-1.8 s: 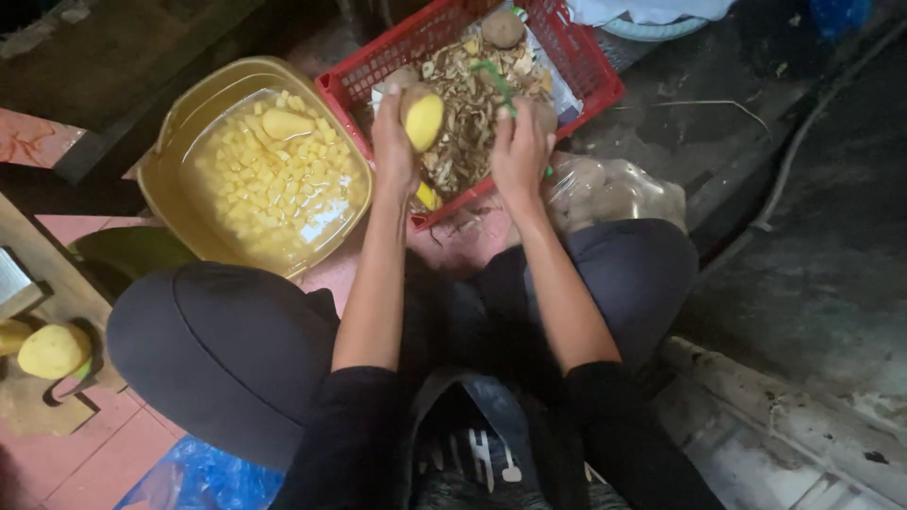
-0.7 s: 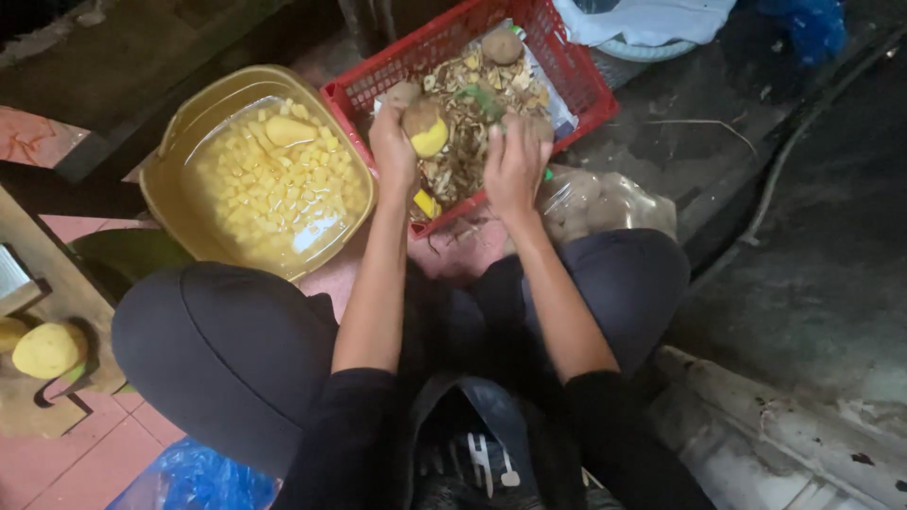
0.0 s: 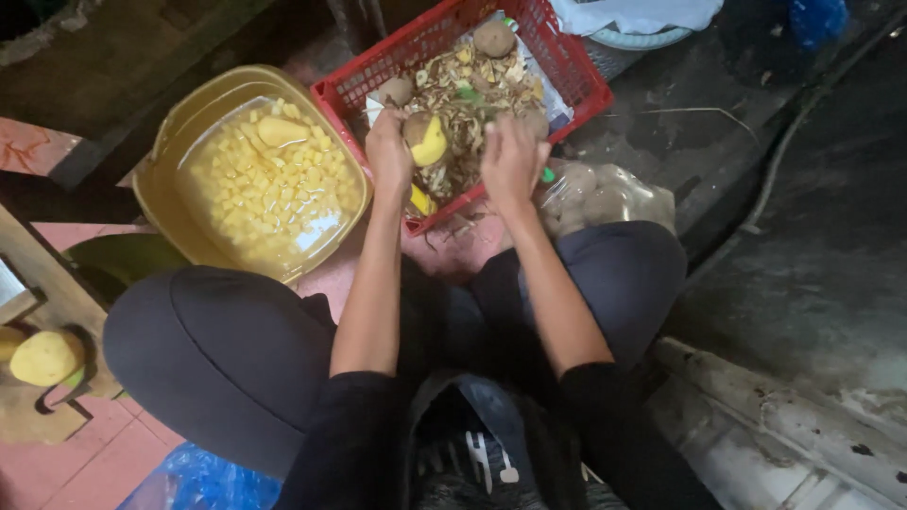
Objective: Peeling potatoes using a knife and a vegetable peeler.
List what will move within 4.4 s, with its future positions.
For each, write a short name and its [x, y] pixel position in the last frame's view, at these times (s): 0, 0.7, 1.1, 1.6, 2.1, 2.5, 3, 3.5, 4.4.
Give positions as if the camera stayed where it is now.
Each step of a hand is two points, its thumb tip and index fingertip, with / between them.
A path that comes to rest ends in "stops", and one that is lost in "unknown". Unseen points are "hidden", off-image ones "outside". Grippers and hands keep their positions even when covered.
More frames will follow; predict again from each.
partly peeled potato: [424, 137] [403, 121] [414, 127] [414, 130] [414, 130] [418, 141] [407, 132] [419, 135] [412, 127]
green vegetable peeler: [502, 129] [473, 136] [451, 148] [449, 146] [478, 139] [459, 144] [495, 129] [449, 155] [459, 143]
left hand: [398, 121]/[405, 117] [375, 101]/[402, 97] [383, 103]/[412, 106] [386, 110]/[409, 109] [385, 109]/[405, 106] [389, 114]/[414, 115] [366, 114]/[399, 103] [389, 114]/[416, 117] [390, 113]/[405, 106]
right hand: [482, 130]/[485, 121] [472, 140]/[480, 124] [444, 151]/[449, 133] [442, 146]/[447, 132] [470, 135]/[476, 127] [450, 143]/[455, 134] [489, 127]/[501, 114] [438, 157]/[446, 138] [457, 142]/[464, 130]

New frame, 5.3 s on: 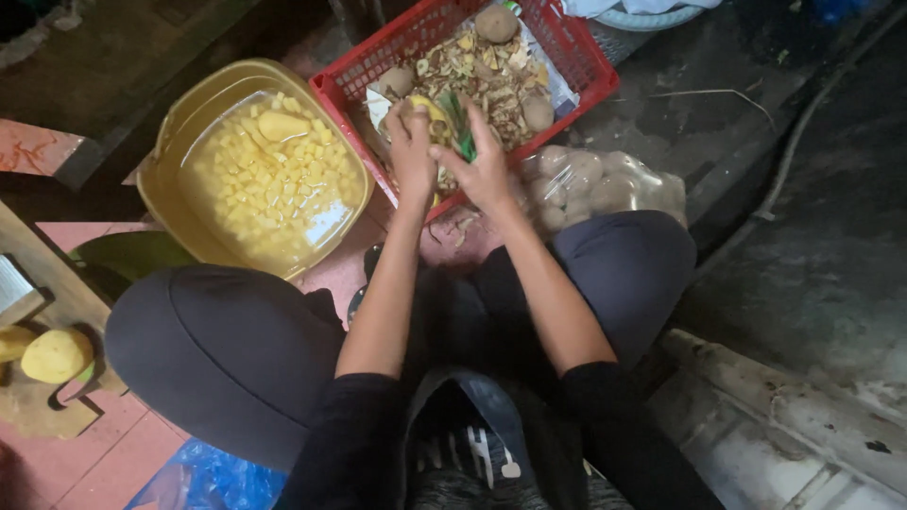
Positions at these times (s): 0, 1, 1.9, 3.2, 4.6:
partly peeled potato: [424, 123] [401, 133] [430, 144] [424, 144] [416, 129]
green vegetable peeler: [462, 137] [450, 139] [470, 131] [464, 139] [513, 112]
left hand: [412, 109]/[402, 101] [369, 121]/[402, 117] [407, 118]/[437, 129] [394, 116]/[420, 110] [386, 111]/[410, 101]
right hand: [436, 146]/[471, 99] [449, 142]/[455, 126] [463, 130]/[467, 116] [452, 145]/[455, 129] [507, 118]/[518, 99]

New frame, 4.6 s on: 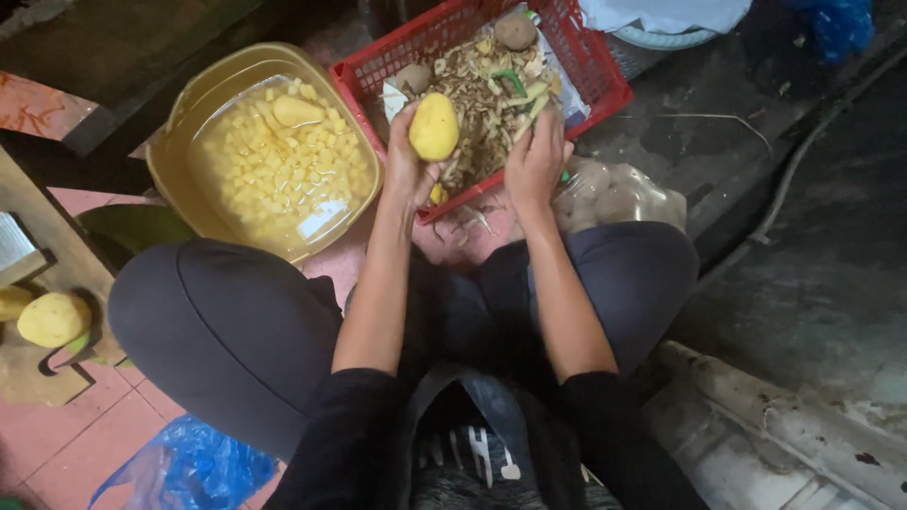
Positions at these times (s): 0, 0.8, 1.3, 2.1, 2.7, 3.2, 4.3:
partly peeled potato: [434, 127] [423, 126] [431, 130] [421, 135] [434, 149] [429, 137] [407, 125]
green vegetable peeler: [530, 119] [506, 125] [537, 112] [468, 152] [474, 146] [484, 143] [506, 132]
left hand: [406, 108]/[429, 100] [395, 106]/[413, 99] [400, 112]/[433, 108] [392, 113]/[430, 119] [415, 115]/[440, 125] [406, 108]/[438, 111] [360, 106]/[409, 102]
right hand: [524, 124]/[536, 106] [500, 127]/[508, 116] [519, 115]/[547, 99] [462, 154]/[468, 135] [466, 148]/[470, 135] [483, 142]/[489, 129] [498, 132]/[508, 119]

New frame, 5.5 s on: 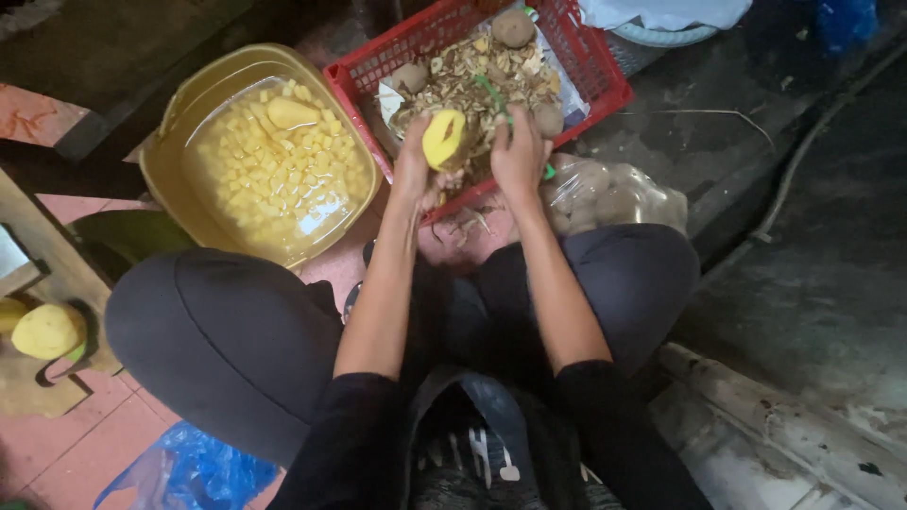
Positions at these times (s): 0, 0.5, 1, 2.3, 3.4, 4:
partly peeled potato: [446, 140] [429, 128] [434, 134] [442, 127] [423, 120] [415, 118]
green vegetable peeler: [512, 122] [470, 144] [475, 140] [512, 126] [462, 149] [462, 147]
left hand: [424, 115]/[454, 126] [404, 109]/[425, 106] [406, 108]/[436, 106] [418, 107]/[439, 109] [394, 109]/[411, 112] [382, 106]/[406, 107]
right hand: [497, 120]/[504, 108] [463, 144]/[468, 133] [472, 141]/[476, 128] [499, 129]/[505, 117] [455, 152]/[461, 139] [451, 151]/[457, 139]

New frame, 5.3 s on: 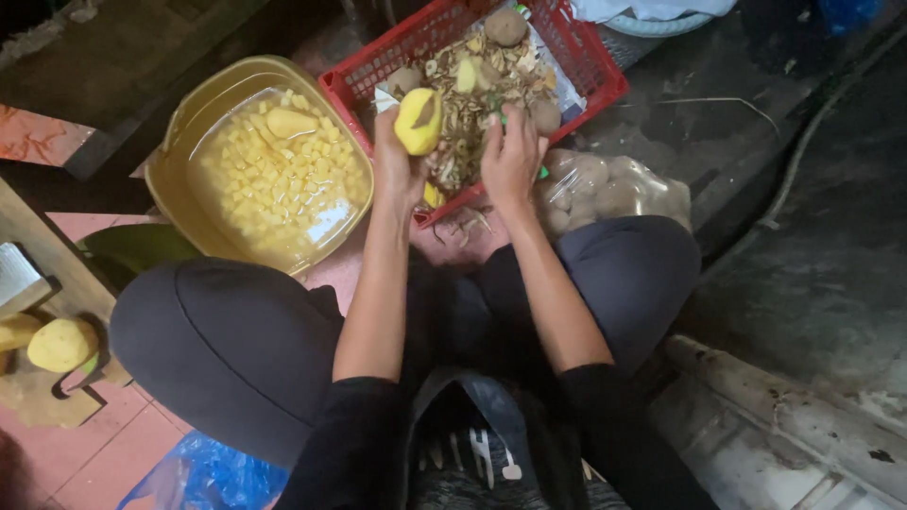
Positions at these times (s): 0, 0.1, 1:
green vegetable peeler: [503, 123] [484, 133] [467, 140]
left hand: [398, 103]/[435, 107] [389, 109]/[419, 103] [400, 109]/[411, 104]
right hand: [496, 118]/[503, 106] [479, 130]/[486, 121] [459, 142]/[465, 133]

